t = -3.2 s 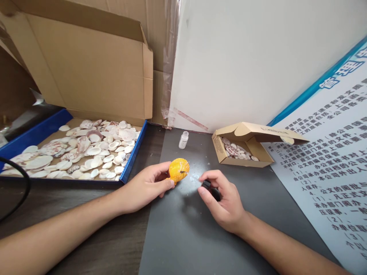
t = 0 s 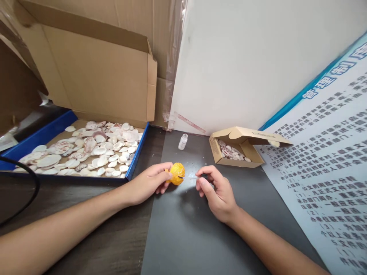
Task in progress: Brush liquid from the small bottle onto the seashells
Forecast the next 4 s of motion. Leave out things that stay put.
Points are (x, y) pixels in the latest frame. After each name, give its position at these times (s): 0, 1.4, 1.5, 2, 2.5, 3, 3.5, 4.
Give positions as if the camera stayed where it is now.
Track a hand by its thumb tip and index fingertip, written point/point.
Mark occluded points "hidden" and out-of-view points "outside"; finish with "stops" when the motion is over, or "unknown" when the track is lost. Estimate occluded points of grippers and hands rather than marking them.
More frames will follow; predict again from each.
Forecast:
orange scallop shell: (177, 173) (173, 167) (172, 167) (174, 168) stops
small brush with black cap handle: (199, 178) (196, 160) (193, 162) (196, 158) (193, 163) (196, 158) (192, 162) (196, 156)
left hand: (176, 174)/(174, 181) (171, 167)/(171, 171) (171, 168)/(171, 171) (171, 169)/(169, 174) (171, 170)/(170, 173) (172, 170)/(170, 174) stops
right hand: (199, 180)/(196, 178) (196, 154)/(190, 155) (191, 157)/(189, 157) (192, 157)/(191, 157) (192, 158)/(190, 159) (191, 157)/(191, 157) (191, 156)/(188, 158) (192, 155)/(192, 157)

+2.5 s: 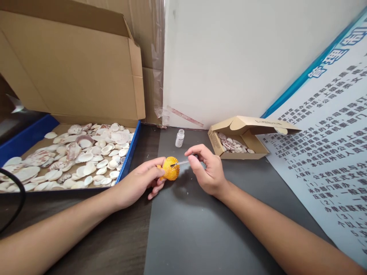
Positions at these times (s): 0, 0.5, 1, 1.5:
small brush with black cap handle: (192, 161) (194, 155) (191, 161) (194, 153)

